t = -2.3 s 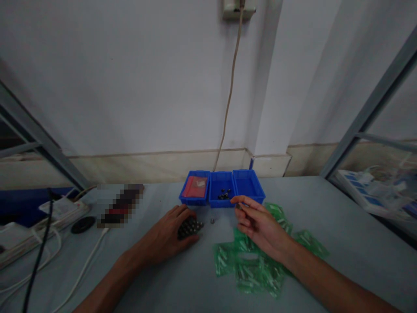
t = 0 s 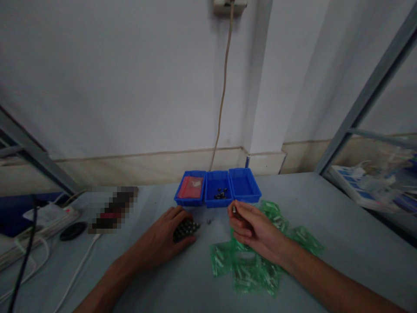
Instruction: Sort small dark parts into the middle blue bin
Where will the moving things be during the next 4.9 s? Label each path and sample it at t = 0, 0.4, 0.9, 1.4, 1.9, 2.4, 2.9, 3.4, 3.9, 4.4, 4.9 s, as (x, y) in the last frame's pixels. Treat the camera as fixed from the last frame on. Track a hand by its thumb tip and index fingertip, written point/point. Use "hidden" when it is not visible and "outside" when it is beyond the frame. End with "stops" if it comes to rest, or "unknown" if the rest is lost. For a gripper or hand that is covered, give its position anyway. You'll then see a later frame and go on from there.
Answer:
small dark metal part: (234, 210) (228, 212) (225, 214) (226, 214) (227, 212) (232, 207) hidden hidden hidden hidden hidden
small dark metal part: (208, 222) (208, 222) (208, 222) (208, 222) (208, 222) (208, 222) (208, 222) (208, 222) (215, 220) (223, 217) (231, 215)
right hand: (234, 203)/(232, 215) (224, 215)/(223, 212) (223, 218)/(225, 205) (224, 217)/(228, 202) (226, 213)/(231, 207) (233, 201)/(231, 204) (223, 219)/(216, 211) (213, 249)/(202, 226) (218, 234)/(208, 227) (220, 222)/(220, 227) (229, 202)/(233, 218)

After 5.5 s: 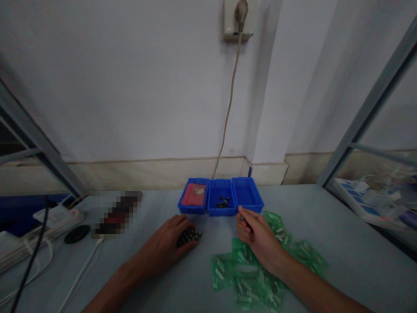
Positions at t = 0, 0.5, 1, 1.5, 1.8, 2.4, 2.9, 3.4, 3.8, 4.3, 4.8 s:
small dark metal part: (241, 217) (240, 219) (227, 221) (237, 220) (238, 219) (230, 218) (234, 219) (228, 222) (237, 218) (236, 217) (231, 220)
right hand: (238, 207)/(243, 224) (238, 209)/(243, 226) (227, 223)/(230, 223) (236, 210)/(238, 226) (237, 208)/(240, 224) (230, 216)/(231, 220) (235, 211)/(237, 225) (226, 223)/(230, 224) (238, 209)/(238, 223) (236, 209)/(237, 216) (229, 223)/(232, 221)

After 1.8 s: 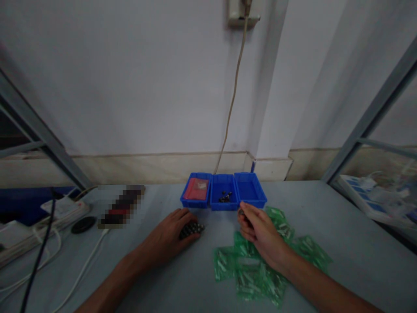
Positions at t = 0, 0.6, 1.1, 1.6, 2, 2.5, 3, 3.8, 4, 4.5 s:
small dark metal part: (240, 213) (232, 212) (236, 213) (230, 217) (240, 213) (238, 211) (234, 214) (238, 208) (235, 211) (233, 213)
right hand: (240, 203)/(242, 218) (232, 211)/(233, 215) (237, 206)/(239, 219) (229, 217)/(232, 218) (240, 203)/(240, 217) (239, 203)/(240, 210) (231, 217)/(234, 215) (239, 203)/(236, 207) (232, 213)/(233, 207) (235, 208)/(231, 212)

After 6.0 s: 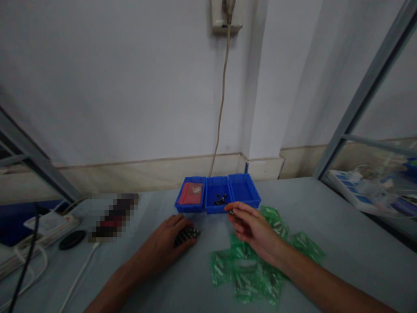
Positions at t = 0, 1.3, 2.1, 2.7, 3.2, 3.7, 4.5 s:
small dark metal part: (231, 212) (227, 220) (226, 219) (227, 218) (233, 216) stops
left hand: (194, 239)/(194, 231) (195, 238)/(194, 230) (195, 239)/(194, 231) (195, 238)/(194, 231) (195, 239)/(193, 232) (192, 240)/(193, 229) (181, 245)/(185, 237)
right hand: (231, 209)/(226, 209) (227, 213)/(221, 217) (227, 223)/(223, 212) (228, 217)/(224, 213) (231, 207)/(228, 212) stops

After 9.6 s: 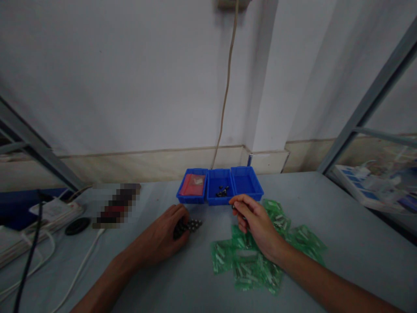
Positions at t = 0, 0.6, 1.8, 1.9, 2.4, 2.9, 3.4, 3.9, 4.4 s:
left hand: (185, 232)/(187, 227) (187, 232)/(189, 230) (191, 230)/(191, 224) stops
right hand: (234, 201)/(230, 204) (234, 201)/(231, 204) (233, 201)/(230, 205) (233, 202)/(230, 205) (233, 202)/(230, 206) (233, 202)/(229, 202) (231, 205)/(228, 204) (233, 202)/(228, 204) (229, 209)/(228, 203)

